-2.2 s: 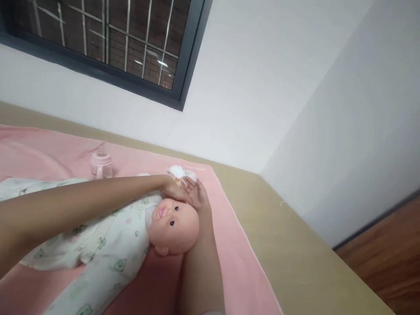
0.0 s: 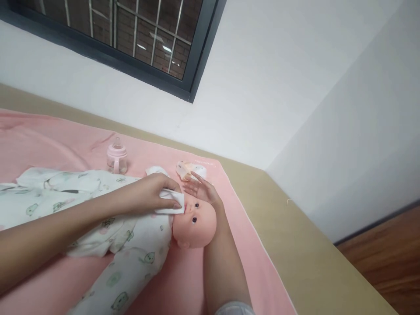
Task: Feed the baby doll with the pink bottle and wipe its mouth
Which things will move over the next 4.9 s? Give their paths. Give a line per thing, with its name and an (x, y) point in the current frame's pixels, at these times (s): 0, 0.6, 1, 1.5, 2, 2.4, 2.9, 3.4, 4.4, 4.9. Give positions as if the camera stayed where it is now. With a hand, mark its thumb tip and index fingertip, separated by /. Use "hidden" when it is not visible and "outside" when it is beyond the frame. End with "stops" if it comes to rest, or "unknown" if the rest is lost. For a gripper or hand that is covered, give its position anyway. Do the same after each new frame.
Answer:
left hand: (179, 205)/(173, 210) (177, 210)/(175, 212) (175, 206)/(177, 209) (177, 201)/(179, 205) (178, 199)/(183, 205) (178, 197)/(184, 203) (183, 203)/(185, 208) (182, 202)/(189, 208) (175, 208)/(179, 213) (179, 201)/(182, 206)

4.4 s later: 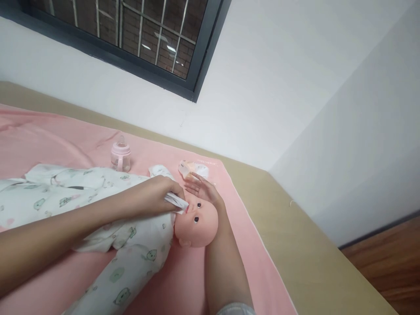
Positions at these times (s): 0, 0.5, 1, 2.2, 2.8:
white folded wipe: (177, 203) (177, 198) (179, 195) (170, 177) (199, 167)
left hand: (177, 206)/(182, 212) (181, 200)/(184, 204) (182, 198)/(190, 201) (179, 175)/(182, 167) (150, 136)/(149, 130)
right hand: (199, 179)/(192, 174) (198, 179)/(192, 174) (198, 179)/(192, 174) (198, 181)/(186, 182) (205, 167)/(201, 166)

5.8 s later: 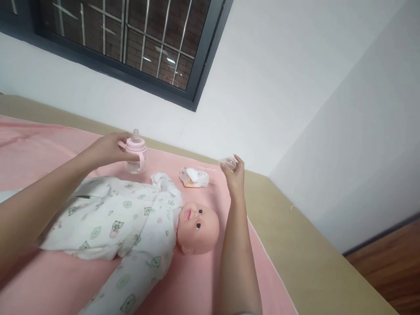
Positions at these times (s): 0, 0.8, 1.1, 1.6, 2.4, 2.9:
pink baby bottle: (136, 152) (160, 170) (161, 170) (167, 165) (221, 182) (219, 188)
clear bottle cap: (229, 164) (185, 150) (174, 160) (178, 154) (228, 170) (226, 179)
left hand: (142, 154)/(138, 147) (168, 181)/(165, 163) (168, 179)/(166, 161) (169, 178)/(170, 140) (156, 271)/(183, 262) (154, 273)/(187, 270)
right hand: (222, 164)/(234, 156) (172, 158)/(188, 132) (161, 165)/(174, 138) (155, 171)/(187, 131) (218, 176)/(236, 157) (218, 185)/(230, 169)

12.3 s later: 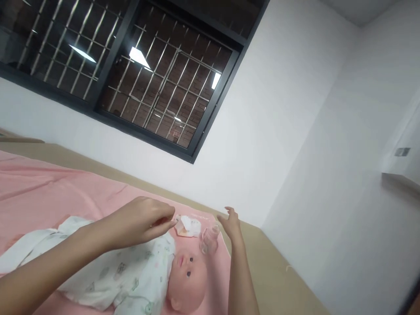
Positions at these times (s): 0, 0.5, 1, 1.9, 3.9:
pink baby bottle: (209, 242) (209, 242) (210, 237) (188, 214) (127, 206)
clear bottle cap: (214, 232) (214, 232) (216, 228) (202, 206) (209, 241)
left hand: (174, 221)/(154, 228) (174, 211)/(163, 218) (166, 216)/(158, 224) (180, 223)/(181, 207) (122, 207)/(120, 185)
right hand: (219, 216)/(224, 210) (210, 228)/(216, 216) (211, 233)/(215, 224) (191, 211)/(202, 198) (201, 240)/(212, 234)

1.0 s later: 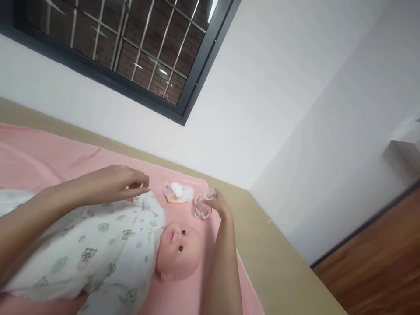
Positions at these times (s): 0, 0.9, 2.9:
pink baby bottle: (203, 206) (177, 186) (96, 175)
clear bottle cap: (209, 195) (195, 175) (201, 206)
left hand: (146, 190)/(136, 199) (167, 198)/(168, 176) (88, 176)/(81, 147)
right hand: (204, 201)/(208, 192) (180, 183)/(195, 166) (193, 206)/(204, 200)

